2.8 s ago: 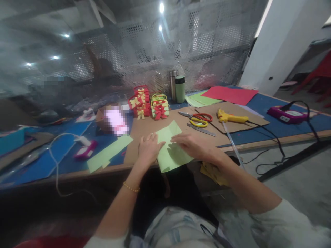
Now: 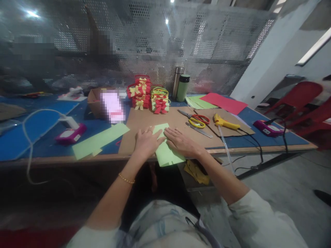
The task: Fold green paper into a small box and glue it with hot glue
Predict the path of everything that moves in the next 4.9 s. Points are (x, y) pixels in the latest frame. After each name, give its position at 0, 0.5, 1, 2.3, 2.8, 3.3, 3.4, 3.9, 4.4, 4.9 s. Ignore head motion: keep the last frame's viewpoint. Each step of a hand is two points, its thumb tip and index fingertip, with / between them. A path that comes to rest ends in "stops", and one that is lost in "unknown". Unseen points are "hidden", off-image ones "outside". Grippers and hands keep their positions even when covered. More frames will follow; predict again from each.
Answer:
left hand: (164, 137)/(161, 131) (164, 135)/(162, 134) (159, 128)/(162, 133) (160, 132)/(163, 132) unknown
right hand: (167, 141)/(162, 133) (166, 140)/(161, 132) (166, 140)/(161, 132) (168, 140)/(163, 137) (172, 136)/(167, 128) (178, 134)/(171, 126) (178, 134)/(171, 127) (175, 138)/(167, 138) stops

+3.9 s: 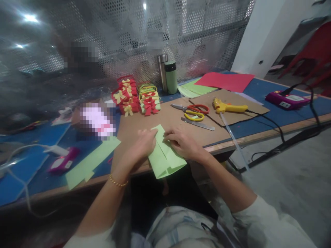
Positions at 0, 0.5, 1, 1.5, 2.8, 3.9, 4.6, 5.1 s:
light green folded paper sheet: (164, 152) (163, 154) (164, 155) (163, 153) (164, 149) (165, 146) (160, 143) (149, 127)
left hand: (154, 137)/(159, 137) (156, 133)/(161, 134) (157, 134)/(161, 135) (153, 133)/(159, 132) (143, 148)/(152, 143) (150, 138)/(153, 137) (150, 145)/(146, 142) (141, 136)/(137, 123)
right hand: (171, 140)/(162, 143) (169, 142)/(162, 144) (170, 141)/(162, 144) (171, 141)/(163, 144) (177, 167)/(163, 143) (178, 138)/(168, 127) (162, 118)/(162, 116) (160, 125)/(162, 131)

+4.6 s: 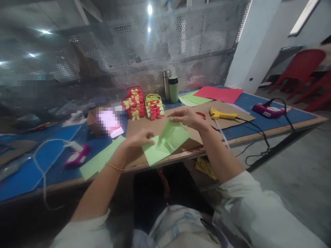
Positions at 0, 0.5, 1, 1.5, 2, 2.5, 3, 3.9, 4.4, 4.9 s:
light green folded paper sheet: (165, 141) (155, 129) (157, 134) stops
left hand: (156, 143)/(153, 141) (148, 136)/(144, 126) (153, 145)/(148, 124) (150, 137)/(154, 128) (151, 134)/(156, 130) (148, 137)/(152, 135) (149, 138)/(152, 136) (153, 139)/(154, 138) (151, 139)/(152, 139) (150, 140)/(153, 139)
right hand: (169, 120)/(167, 119) (164, 128)/(167, 133) (165, 131)/(158, 126) (162, 131)/(155, 129) (164, 131)/(156, 130) (166, 132)/(164, 135) (166, 131)/(167, 136) (165, 136)/(164, 137) (166, 138)/(166, 138) (167, 138)/(168, 141)

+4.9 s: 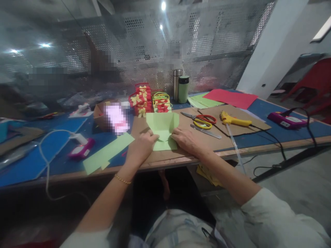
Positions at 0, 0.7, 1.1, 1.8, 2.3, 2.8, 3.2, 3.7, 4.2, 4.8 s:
left hand: (155, 139)/(158, 139) (155, 138)/(159, 134) (152, 137)/(155, 133) (156, 132)/(157, 134) (157, 131)/(158, 135) (153, 134)/(155, 138) (152, 138)/(156, 139) (153, 140)/(157, 138) (159, 140)/(163, 140) (154, 139)/(163, 139)
right hand: (173, 139)/(174, 142) (173, 142)/(170, 142) (173, 141)/(170, 142) (174, 142)/(170, 142) (175, 143)/(169, 141) (174, 146)/(169, 140) (174, 143)/(169, 140) (176, 140)/(171, 142) (175, 138)/(169, 139) (177, 134)/(174, 137)

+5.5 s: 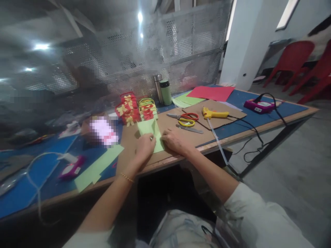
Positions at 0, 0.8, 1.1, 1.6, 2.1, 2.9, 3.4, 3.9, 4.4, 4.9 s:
left hand: (154, 138)/(155, 143) (154, 138)/(156, 142) (155, 139)/(157, 143) (155, 138)/(157, 143) (157, 139)/(158, 136) (158, 143)/(159, 140) (145, 143)/(152, 139) unknown

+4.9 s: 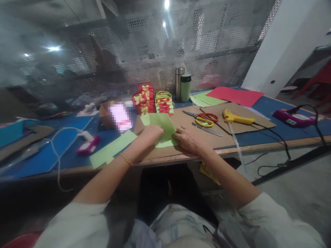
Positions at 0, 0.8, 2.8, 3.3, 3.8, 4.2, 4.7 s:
left hand: (157, 134)/(159, 137) (158, 136)/(159, 138) (163, 131)/(163, 131) unknown

